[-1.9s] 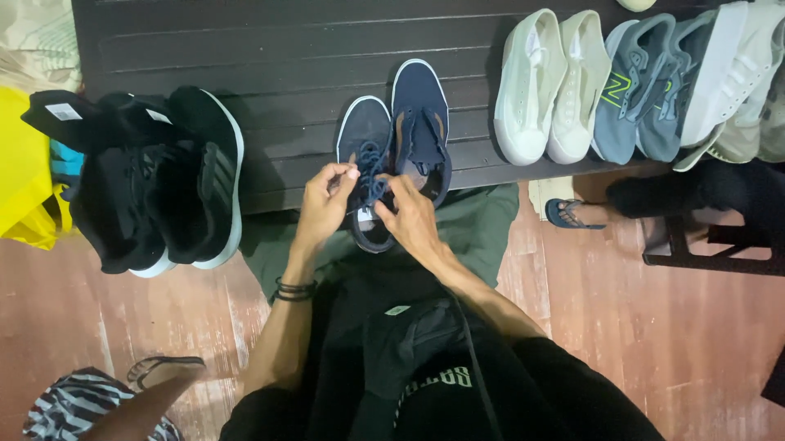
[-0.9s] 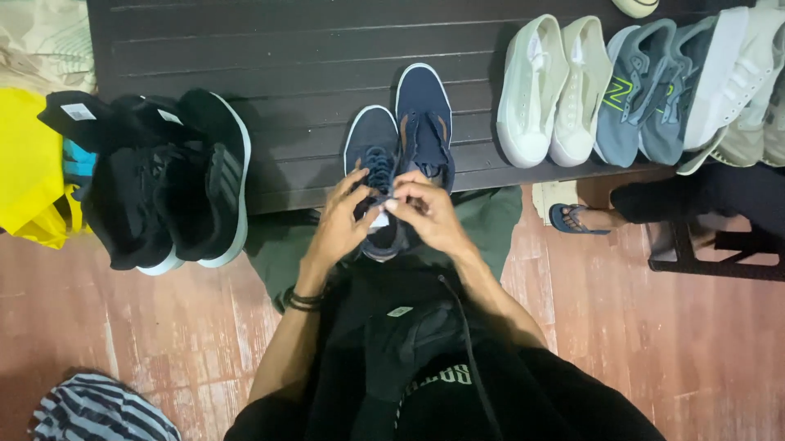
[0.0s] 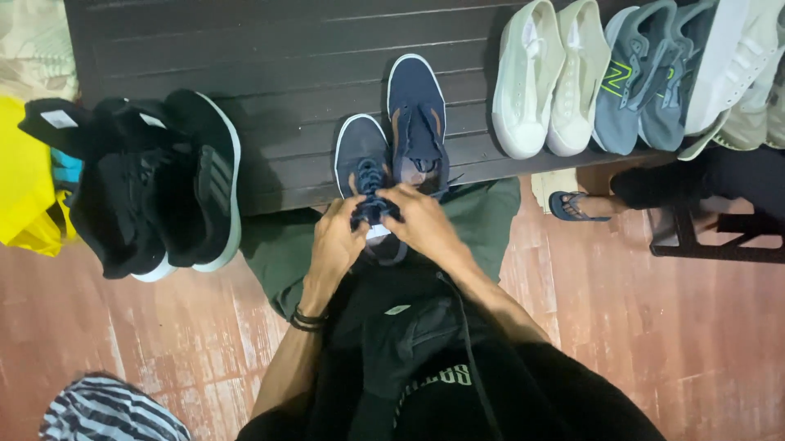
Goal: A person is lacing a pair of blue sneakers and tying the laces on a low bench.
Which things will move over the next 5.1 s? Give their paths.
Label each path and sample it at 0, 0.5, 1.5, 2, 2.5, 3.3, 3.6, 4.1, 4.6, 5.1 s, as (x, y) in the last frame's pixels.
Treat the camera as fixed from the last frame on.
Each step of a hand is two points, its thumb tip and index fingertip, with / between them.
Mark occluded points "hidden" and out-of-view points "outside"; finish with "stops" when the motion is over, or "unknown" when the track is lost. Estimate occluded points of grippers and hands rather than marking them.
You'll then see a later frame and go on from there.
navy sneaker with white sole: (367, 184) (362, 171) (364, 169) (364, 161) (363, 169) (363, 170) stops
navy shoelace: (370, 194) (363, 171) (374, 174) (408, 219) (367, 198) (370, 169) (369, 180) (365, 188) (366, 168) (365, 167)
left hand: (365, 220)/(364, 196) (351, 203)/(348, 201) (356, 202)/(354, 195) (388, 199)/(389, 180) (363, 215)/(368, 204) (383, 192)/(382, 186) (365, 173)/(367, 176) (270, 187)/(292, 171) (367, 196)/(373, 178) (374, 178)/(366, 182)
right hand: (384, 223)/(377, 191) (363, 192)/(355, 180) (457, 178)/(456, 175) (426, 247)/(404, 225) (361, 312)/(356, 304) (387, 165)/(385, 165) (379, 185)/(379, 182) (368, 227)/(361, 232) (380, 189)/(382, 186) (372, 179)/(373, 165)

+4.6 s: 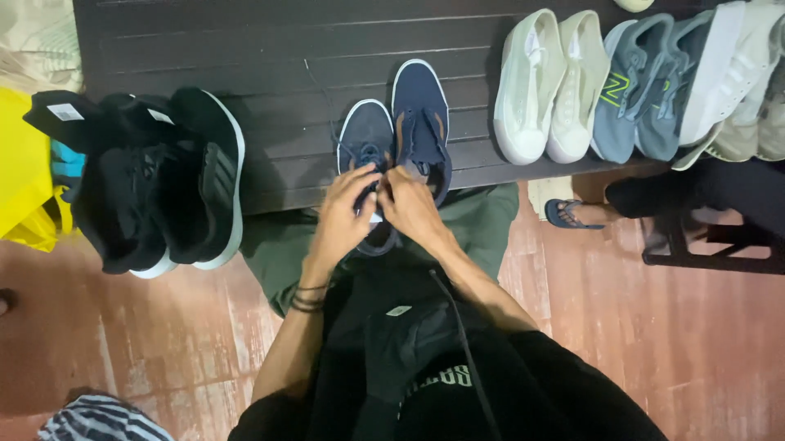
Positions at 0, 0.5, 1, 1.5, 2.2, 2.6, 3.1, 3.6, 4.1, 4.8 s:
navy shoelace: (369, 165) (370, 164) (388, 195) (365, 172) (374, 180) (365, 172) (370, 170) (369, 170) (363, 164) (398, 228)
left hand: (370, 193)/(378, 175) (377, 176)/(370, 179) (377, 202)/(385, 196) (364, 187)/(360, 182) (375, 160)/(373, 191) (370, 188)/(361, 212) (360, 267)/(374, 271) (369, 179)/(359, 178) (350, 135)/(360, 142) (383, 198)/(370, 161)
right hand: (382, 188)/(384, 185) (377, 175)/(378, 162) (402, 231)/(386, 237) (362, 178)/(365, 178) (398, 227)/(397, 176) (368, 153)/(366, 166) (427, 184)/(427, 186) (417, 212)/(411, 185) (368, 193)/(369, 179) (440, 256)/(456, 265)

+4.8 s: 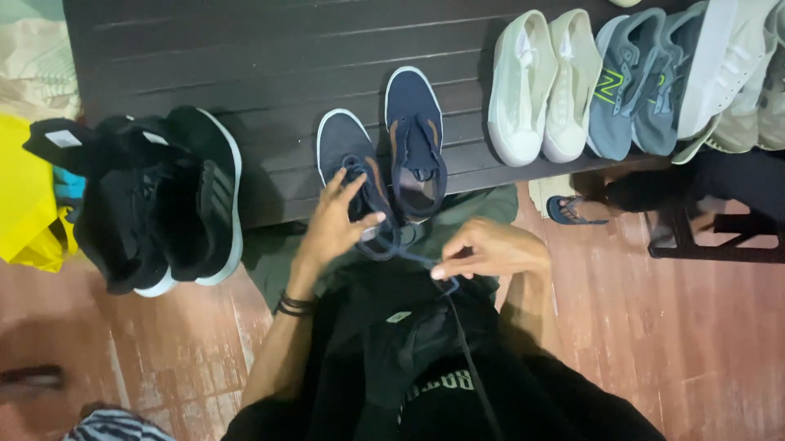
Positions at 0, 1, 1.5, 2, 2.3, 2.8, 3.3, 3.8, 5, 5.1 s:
navy sneaker with white sole: (355, 179) (357, 187) (358, 191) (355, 190) (355, 190) (357, 185) (357, 190) (353, 184) (345, 196) (343, 196)
navy shoelace: (392, 243) (354, 182) (353, 185) (341, 195) (359, 206) (368, 206) (355, 182) (368, 162) (356, 192) (352, 191)
left hand: (378, 211)/(365, 175) (349, 186)/(348, 190) (334, 162)/(349, 170) (343, 190)/(357, 187) (433, 348)/(432, 351) (334, 203)/(346, 209) (326, 149)/(337, 154) (366, 183)/(371, 195) (358, 209)/(342, 184) (357, 207)/(348, 187)
right hand: (435, 270)/(452, 278) (365, 171)/(366, 165) (361, 178)/(360, 169) (372, 207)/(362, 189) (393, 196)/(383, 195) (355, 166)/(349, 167) (352, 162)/(351, 159) (391, 128)/(369, 122) (355, 164)/(354, 172) (359, 157)/(357, 159)

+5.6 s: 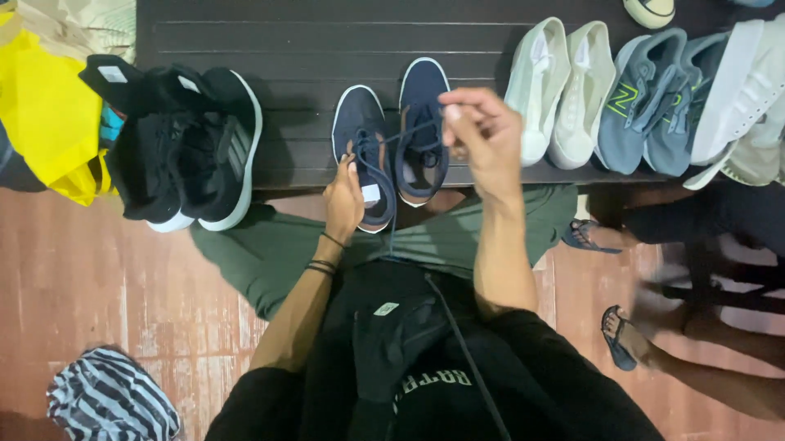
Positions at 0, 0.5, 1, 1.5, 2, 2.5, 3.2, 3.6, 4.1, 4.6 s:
navy sneaker with white sole: (363, 157) (359, 151) (353, 145) (351, 145) (353, 141) (357, 143) (354, 125) (352, 136) (354, 133) (362, 141)
navy shoelace: (380, 145) (358, 147) (358, 150) (350, 140) (350, 137) (340, 102) (365, 129) (357, 119) (382, 111) (412, 140)
left hand: (351, 166)/(351, 154) (348, 146)/(354, 138) (349, 138)/(351, 136) (358, 110)/(348, 131) (346, 124)/(339, 139) (245, 144)/(266, 165) (366, 143)/(357, 113) (370, 149)/(352, 124) (343, 145)/(346, 126) (359, 138)/(358, 140)
right hand: (450, 108)/(443, 95) (419, 195)/(412, 186) (358, 135)/(349, 129) (355, 145)/(356, 136) (364, 139)/(359, 129) (372, 134)/(368, 126) (365, 105)/(362, 125) (398, 95)/(379, 99) (615, 61)/(587, 70) (359, 139)/(356, 128)

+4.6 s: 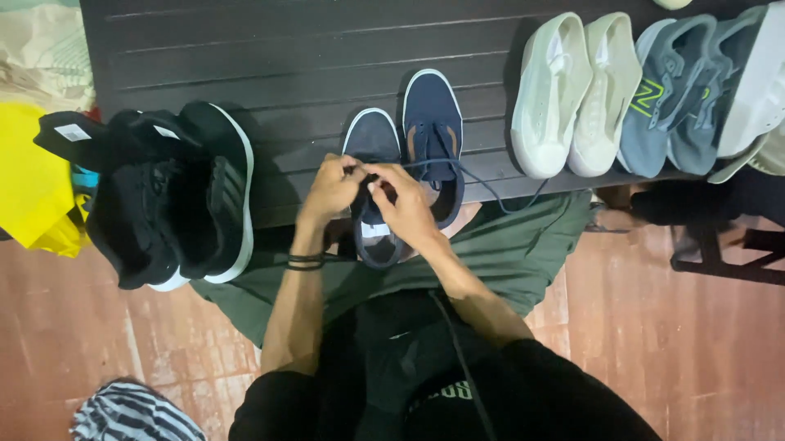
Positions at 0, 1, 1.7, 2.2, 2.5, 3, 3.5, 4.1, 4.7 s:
navy shoelace: (423, 167) (383, 162) (368, 164) (350, 193) (332, 214) (319, 248) (356, 191) (363, 181) (351, 173)
left hand: (366, 172)/(365, 172) (345, 156)/(351, 135) (312, 192)/(325, 190) (320, 185)/(335, 174) (299, 174)/(322, 166) (306, 178)/(322, 168) (374, 201)/(358, 171) (385, 197)/(365, 177) (340, 162)/(351, 158)
right hand: (371, 186)/(367, 176) (362, 191)/(371, 190) (357, 199)/(351, 176) (353, 207)/(352, 207) (310, 284)/(303, 286) (307, 289)/(311, 289) (373, 185)/(375, 177) (375, 160)/(384, 122) (364, 185)/(363, 165)

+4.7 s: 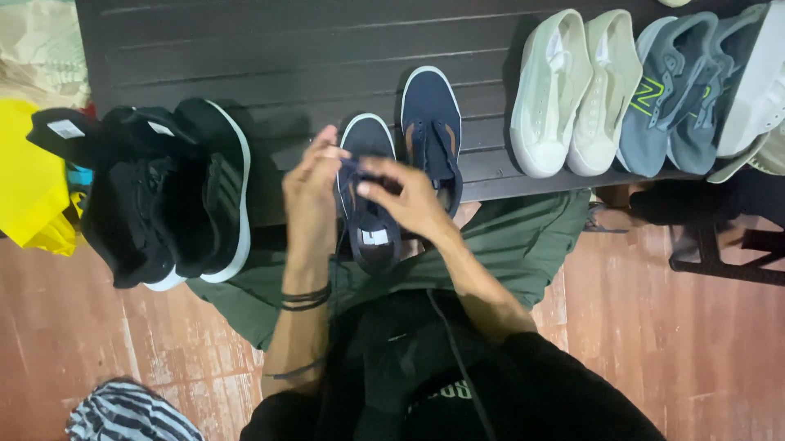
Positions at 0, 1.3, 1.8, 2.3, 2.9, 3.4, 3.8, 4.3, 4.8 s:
navy shoelace: (351, 169) (378, 163) (456, 182) (511, 195) (412, 194) (408, 193) (411, 225) (441, 203) (420, 234)
left hand: (339, 158)/(351, 154) (387, 192)/(351, 156) (388, 194)/(355, 156) (392, 187)/(385, 170) (384, 184)/(391, 169) (407, 293)/(404, 178) (362, 243)/(359, 248) (409, 250)/(412, 254) (409, 269)/(414, 263)
right hand: (364, 181)/(363, 161) (398, 110)/(398, 117) unknown

